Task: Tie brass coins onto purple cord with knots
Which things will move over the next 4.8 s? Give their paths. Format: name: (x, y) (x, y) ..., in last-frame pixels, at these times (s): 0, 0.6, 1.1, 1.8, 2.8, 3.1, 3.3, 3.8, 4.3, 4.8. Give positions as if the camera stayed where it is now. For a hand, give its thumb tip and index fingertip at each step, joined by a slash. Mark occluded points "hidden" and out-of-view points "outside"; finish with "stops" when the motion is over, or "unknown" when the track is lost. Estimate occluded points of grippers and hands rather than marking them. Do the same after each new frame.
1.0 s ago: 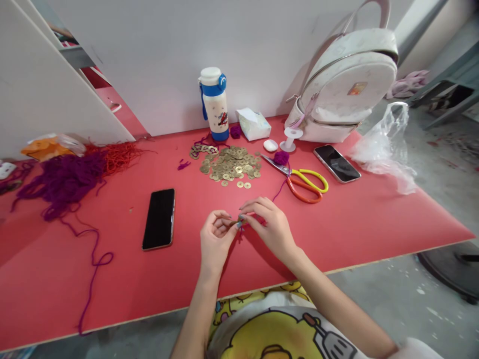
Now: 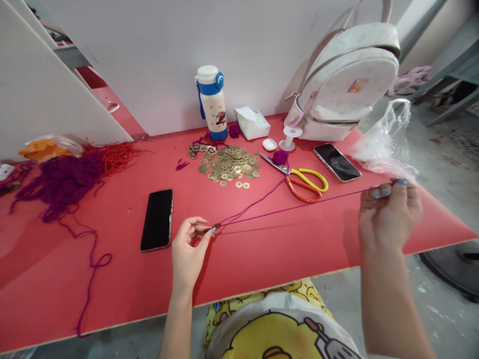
purple cord with brass coins: (247, 214) (238, 232) (243, 223) (245, 231) (243, 225) (240, 232) (239, 233) (238, 227) (237, 230) (249, 226)
left hand: (211, 229)/(204, 224) (233, 231)/(226, 226) (227, 229)/(222, 226) (254, 240)/(250, 239) (235, 228)/(233, 222) (228, 234)/(231, 221) (229, 236)/(232, 224) (230, 235)/(231, 228) (229, 234)/(225, 229) (229, 239)/(226, 235)
right hand: (394, 180)/(396, 186) (239, 243)/(234, 217) (256, 216)/(255, 230) (247, 220)/(253, 237) (256, 219)/(262, 235) (251, 225)/(246, 234) (245, 229)/(240, 233) (248, 226)/(242, 225) (249, 234)/(242, 238) (272, 209)/(257, 217)

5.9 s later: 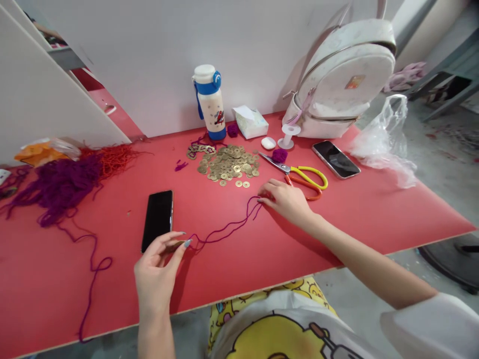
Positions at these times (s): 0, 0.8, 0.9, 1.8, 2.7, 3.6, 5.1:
purple cord with brass coins: (223, 229) (233, 211) (232, 211) (237, 203) (238, 206) (238, 205) (247, 191)
left hand: (184, 242)/(179, 235) (231, 200)/(234, 199) (228, 199)/(231, 199) (235, 195)/(239, 187) (235, 195)/(238, 196) (233, 194)/(236, 193) (231, 192)/(232, 183)
right hand: (261, 197)/(262, 197) (243, 193)/(238, 194) (245, 193)/(241, 195) (244, 191)/(240, 191) (247, 186)/(242, 182) (246, 191)/(242, 192) (271, 154)/(268, 169)

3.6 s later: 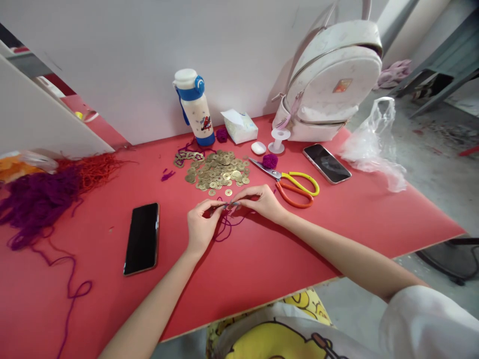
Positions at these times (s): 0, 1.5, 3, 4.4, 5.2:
purple cord with brass coins: (228, 217) (236, 204) (236, 194) (225, 202) (240, 194)
brass coin: (234, 203) (236, 195) (221, 194) hidden hidden
left hand: (222, 206)/(226, 205) (221, 204)/(221, 194) (215, 201)/(215, 191) (220, 202)/(220, 198) (210, 198)/(210, 195)
right hand: (235, 202)/(232, 204) (257, 168)/(256, 182) (248, 161)/(250, 161) (227, 207)/(223, 202) outside

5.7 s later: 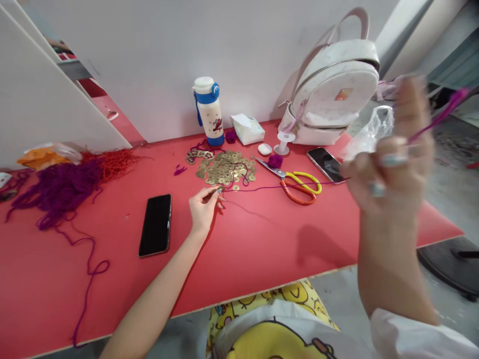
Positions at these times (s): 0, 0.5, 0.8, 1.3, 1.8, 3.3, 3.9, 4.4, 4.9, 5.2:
purple cord with brass coins: (251, 188) (235, 196) stops
left hand: (221, 191)/(221, 188) (232, 196)/(230, 190) (232, 195)/(226, 188) (235, 199)/(232, 185) (237, 199)/(236, 199) (234, 199)/(228, 190) (235, 200)/(229, 191) (231, 198)/(224, 190) (237, 201)/(230, 194) (238, 201)/(231, 194)

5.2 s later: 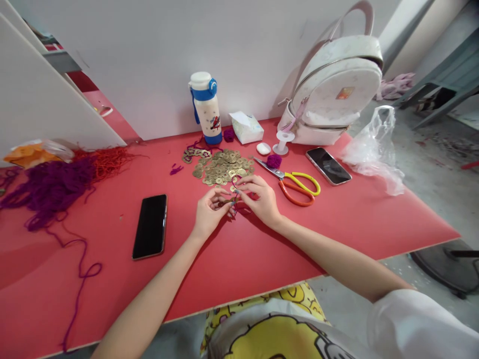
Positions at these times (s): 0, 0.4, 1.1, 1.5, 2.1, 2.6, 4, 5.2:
purple cord with brass coins: (234, 200) (238, 194) (240, 194) (235, 199) (245, 181) (248, 180) (237, 165) (232, 163)
left hand: (235, 202)/(228, 195) (231, 199)/(225, 193) (234, 201)/(228, 195) (229, 198)/(222, 195) (224, 195)/(222, 191) (225, 196)/(224, 191) (233, 202)/(235, 192) (217, 190)/(220, 207)
right hand: (238, 190)/(236, 195) (312, 141)/(311, 151) (276, 172)/(276, 155) (242, 200)/(246, 206) (279, 157)/(280, 177) (296, 148)/(292, 170) (241, 97)/(255, 132) (245, 99)/(259, 126)

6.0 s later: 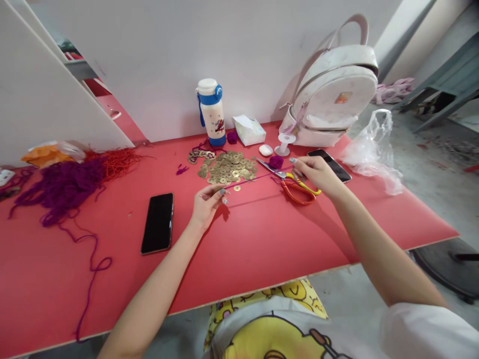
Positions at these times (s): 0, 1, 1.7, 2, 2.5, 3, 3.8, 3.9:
purple cord with brass coins: (251, 179) (240, 198) (236, 202) (242, 199) (236, 205) (224, 206) (242, 206) (241, 208)
left hand: (225, 191)/(224, 186) (239, 200)/(235, 200) (235, 196)/(233, 195) (234, 197)/(231, 197) (193, 208)/(197, 208) (165, 215)/(168, 214) (235, 208)/(241, 209) (235, 208)/(240, 210)
right hand: (290, 160)/(300, 177) (245, 193)/(244, 196) (241, 205)/(243, 207) (251, 183)/(253, 196) (300, 191)/(293, 191) (303, 196)/(304, 200) (243, 187)/(238, 186) (243, 185)/(236, 181)

